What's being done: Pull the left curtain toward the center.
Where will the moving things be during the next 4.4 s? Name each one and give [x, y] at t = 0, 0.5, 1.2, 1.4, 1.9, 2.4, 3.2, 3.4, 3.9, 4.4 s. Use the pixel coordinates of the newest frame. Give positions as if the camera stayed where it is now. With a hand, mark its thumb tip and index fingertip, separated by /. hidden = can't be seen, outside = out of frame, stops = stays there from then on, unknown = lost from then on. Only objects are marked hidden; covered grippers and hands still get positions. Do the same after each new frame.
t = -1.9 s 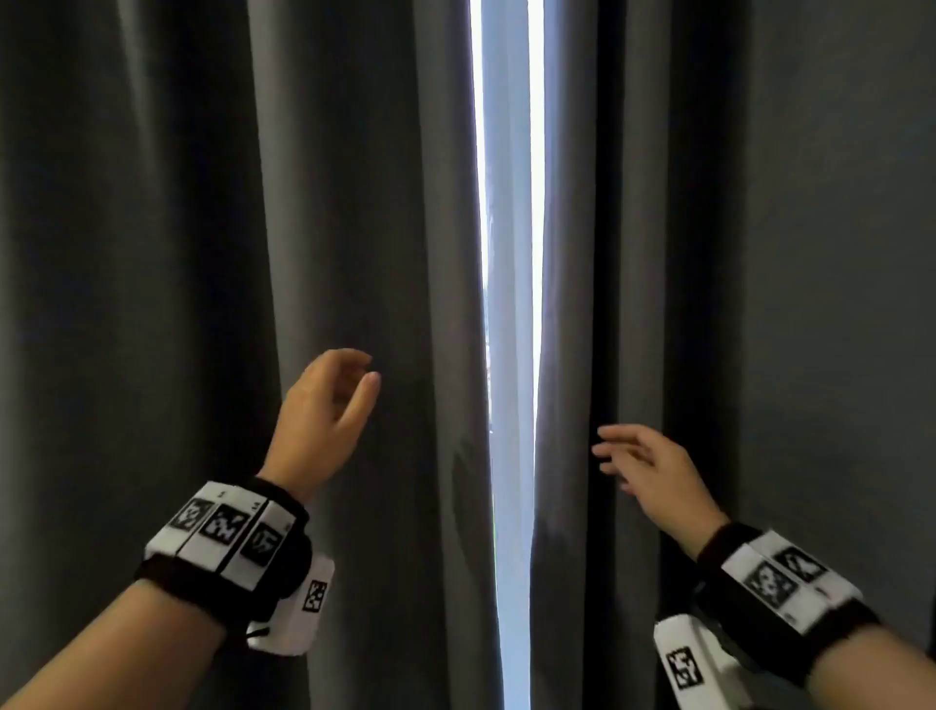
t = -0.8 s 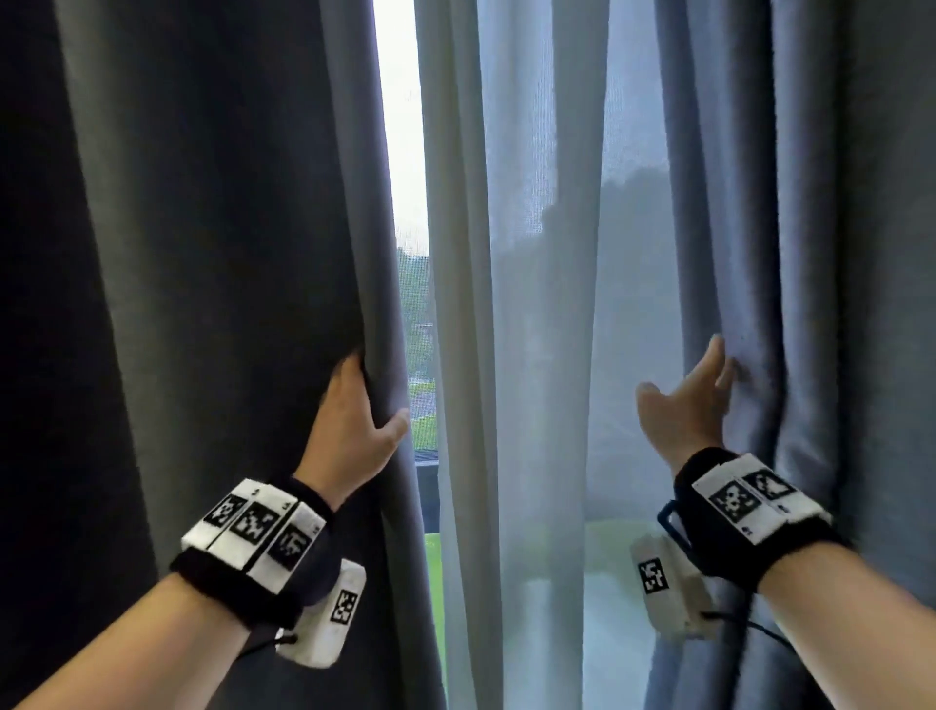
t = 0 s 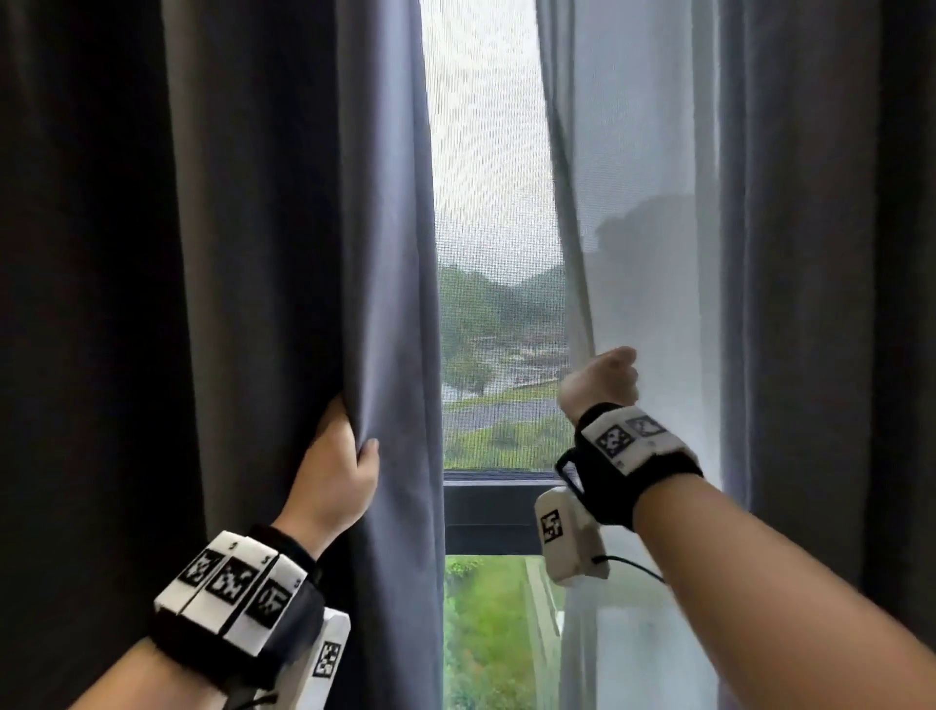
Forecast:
dark grey curtain: [241, 322] [242, 316] [36, 309] outside outside outside outside outside outside outside
white sheer curtain: hidden hidden [296, 379] [277, 347] [194, 343] [124, 425] outside outside outside outside
white sheer curtain: [651, 307] [620, 311] [620, 311] [620, 311] hidden hidden hidden hidden hidden hidden
left hand: [370, 436]/[356, 396] [313, 441]/[287, 403] [145, 453]/[154, 437] [151, 457]/[151, 446] [173, 492]/[87, 440] outside outside outside outside outside
right hand: [579, 378]/[614, 363] [475, 336]/[512, 324] [227, 242]/[325, 249] [157, 220]/[276, 224] [6, 127]/[43, 175] outside/[187, 197] outside outside outside outside

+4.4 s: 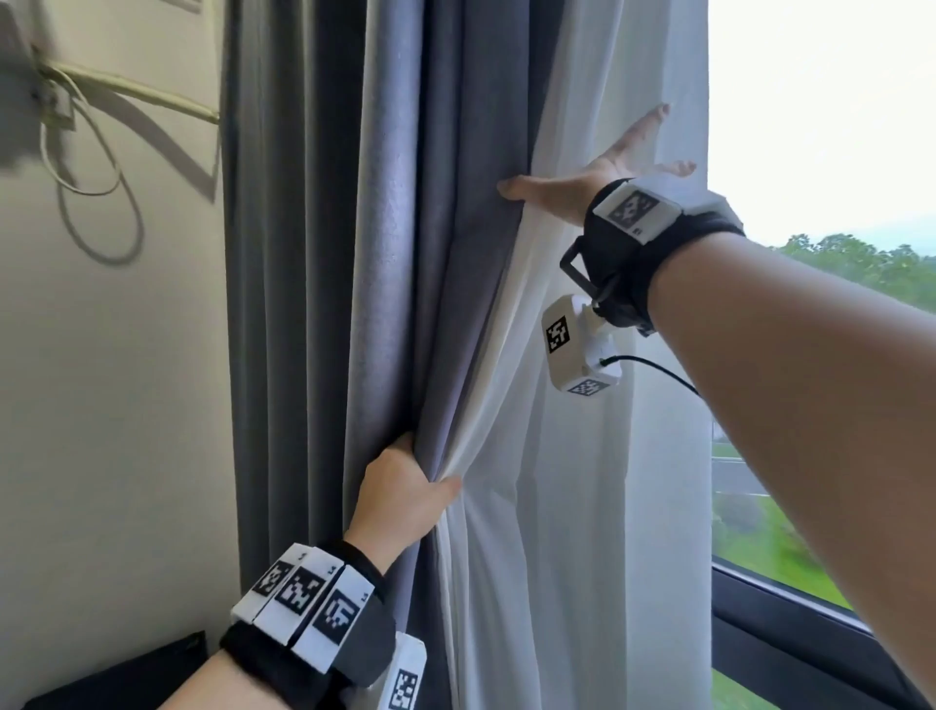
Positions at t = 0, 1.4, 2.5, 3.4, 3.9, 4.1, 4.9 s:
dark grey curtain: [366, 307] [306, 326] [235, 305] [216, 326] [217, 312] [219, 314] [225, 314]
white sheer curtain: [592, 403] [454, 413] [354, 377] [294, 367] [277, 369] [280, 368] [276, 361]
left hand: [455, 473]/[438, 450] [455, 442]/[386, 368] [310, 388]/[305, 385] [267, 389]/[262, 371] [260, 378]/[253, 371] [265, 377]/[259, 371] [259, 369]/[255, 364]
right hand: [495, 180]/[662, 112] [304, 142]/[407, 172] [293, 228]/[355, 224] [239, 261]/[265, 260] [245, 270]/[285, 267] [242, 273]/[296, 271] [231, 271]/[288, 263]

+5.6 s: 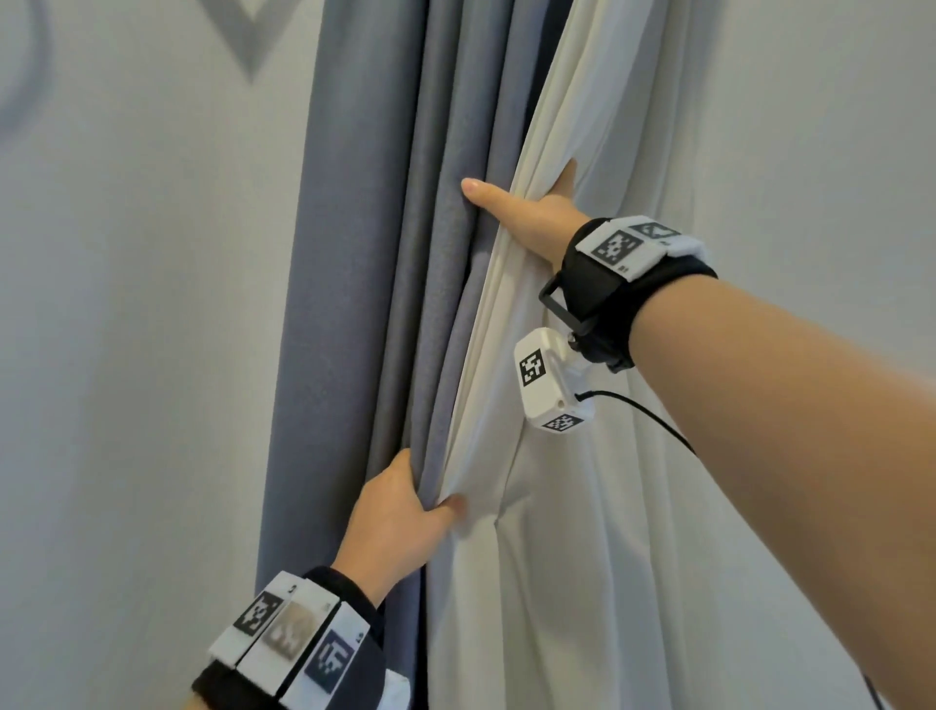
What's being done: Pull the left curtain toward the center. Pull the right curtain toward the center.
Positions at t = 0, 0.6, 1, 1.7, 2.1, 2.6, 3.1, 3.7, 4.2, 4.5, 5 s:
dark grey curtain: [385, 307] [319, 318] [345, 314] [427, 331] [634, 478] outside outside hidden hidden hidden hidden
white sheer curtain: [548, 439] [455, 411] [494, 431] [634, 434] outside outside hidden hidden hidden hidden hidden
left hand: [468, 493]/[447, 468] [403, 481]/[373, 459] [431, 499]/[395, 477] [553, 560]/[496, 528] outside/[611, 564] outside unknown
right hand: [467, 180]/[579, 165] [358, 184]/[408, 210] [400, 187]/[470, 194] [619, 220]/[675, 191] outside outside unknown

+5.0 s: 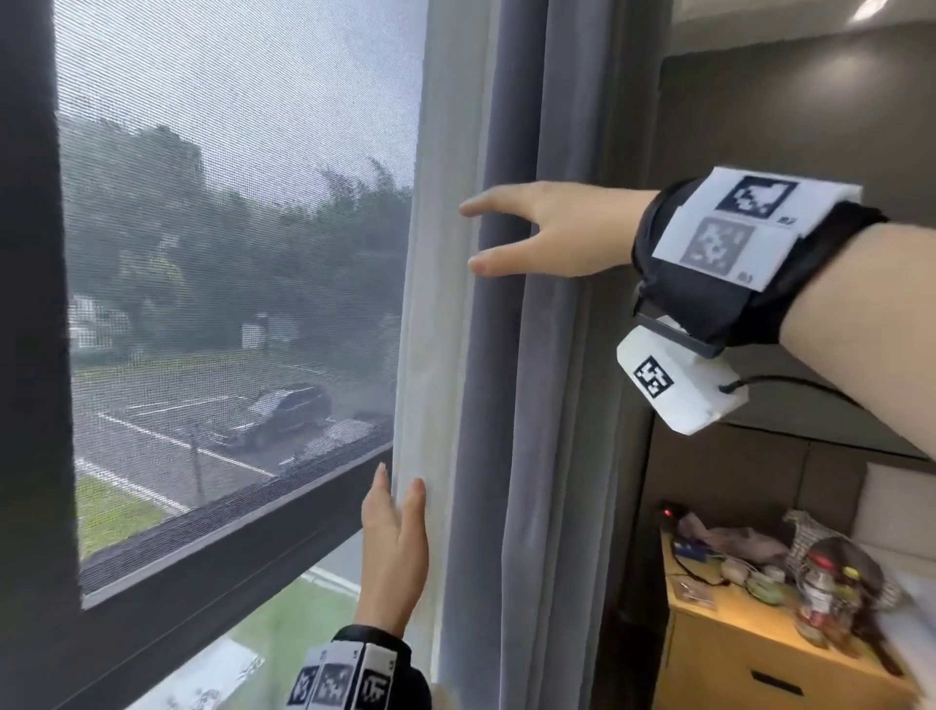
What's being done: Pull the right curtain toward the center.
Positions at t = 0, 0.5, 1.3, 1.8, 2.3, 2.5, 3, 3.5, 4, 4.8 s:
dark grey curtain: [556, 366] [556, 366] [634, 334] [631, 335] [618, 337] [629, 343] [629, 337] [613, 336] [620, 328] [630, 325]
white sheer curtain: [436, 351] [520, 351] [604, 334] [573, 325] [576, 327] [592, 339] [585, 327] [569, 335] [568, 319] [623, 312]
left hand: [416, 482]/[391, 456] [546, 496]/[507, 451] [622, 496]/[583, 447] [531, 405]/[488, 381] [576, 387]/[525, 351] [618, 409]/[559, 348] [586, 397]/[581, 353] [584, 395]/[557, 361] [531, 357]/[500, 360] [634, 393]/[602, 355]
right hand: [466, 261]/[457, 206] [521, 248]/[504, 196] [592, 281]/[560, 232] [598, 288]/[563, 256] [591, 279]/[546, 248] [618, 270]/[559, 229] [634, 279]/[568, 259] [579, 278]/[549, 269] [598, 282]/[562, 269] [623, 283]/[575, 266]

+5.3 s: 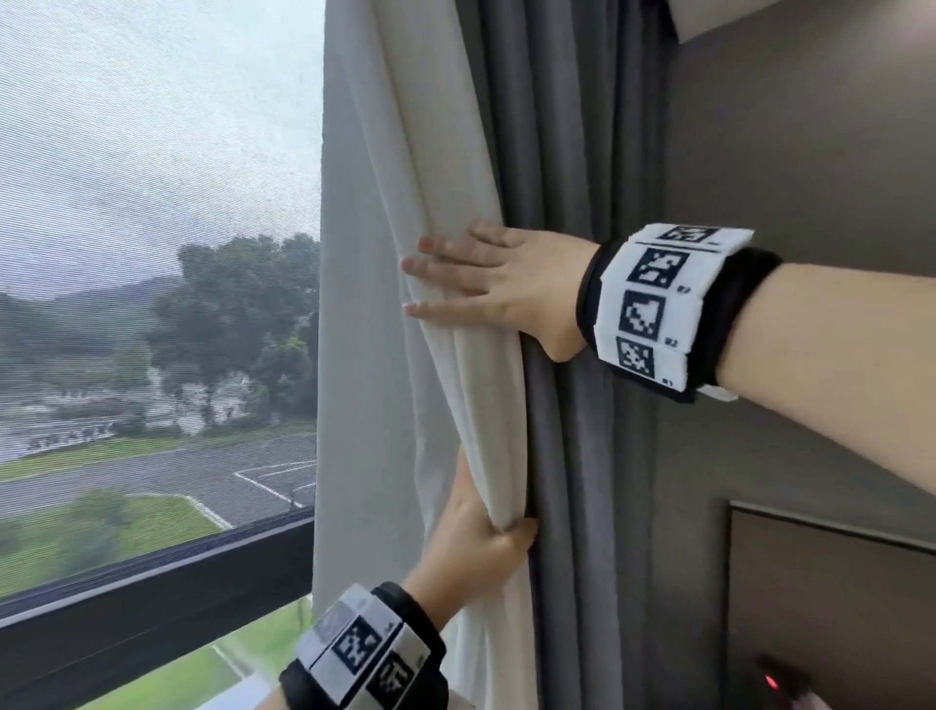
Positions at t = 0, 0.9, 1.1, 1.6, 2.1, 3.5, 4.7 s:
dark grey curtain: [585, 381] [620, 380] [602, 386] [580, 387] [619, 374] [632, 375] [695, 372]
white sheer curtain: [431, 359] [470, 374] [467, 384] [480, 376] [526, 360] [543, 370] [624, 369]
left hand: [534, 519]/[502, 427] [398, 400]/[360, 371] [370, 410]/[310, 378] [522, 447]/[477, 394] [613, 440]/[552, 379] [504, 384]/[457, 373] [710, 413]/[676, 377]
right hand: [538, 312]/[407, 298] [588, 333]/[535, 326] [575, 339]/[525, 330] [559, 337]/[500, 322] [619, 348]/[538, 299] [613, 343]/[568, 339] [673, 342]/[612, 345]

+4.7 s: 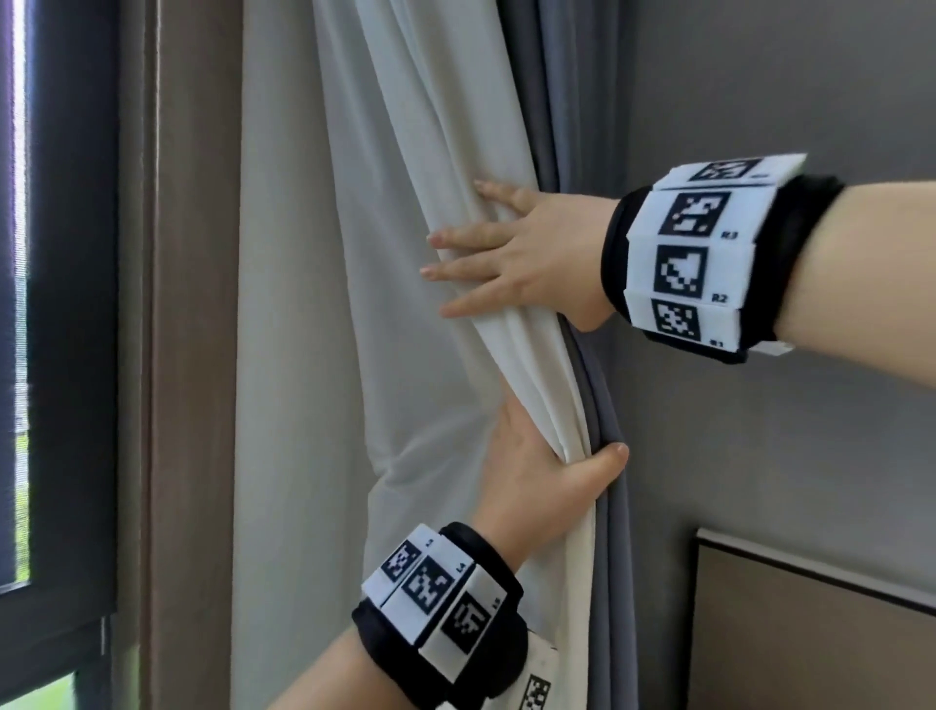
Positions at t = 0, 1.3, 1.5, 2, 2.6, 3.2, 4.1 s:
dark grey curtain: [603, 359] [563, 378] [573, 374] [604, 357] [658, 349] [671, 347] [685, 350]
white sheer curtain: [468, 351] [483, 364] [489, 363] [526, 337] [589, 333] [608, 331] [617, 338]
left hand: [624, 445]/[571, 367] [550, 437]/[492, 370] [556, 430]/[500, 364] [598, 415]/[539, 363] [646, 401]/[577, 355] [662, 390]/[604, 352] [674, 386]/[627, 358]
right hand: [564, 297]/[450, 304] [533, 316]/[438, 308] [544, 324]/[470, 313] [576, 326]/[508, 312] [632, 326]/[579, 307] [655, 322]/[609, 306] [672, 331]/[629, 310]

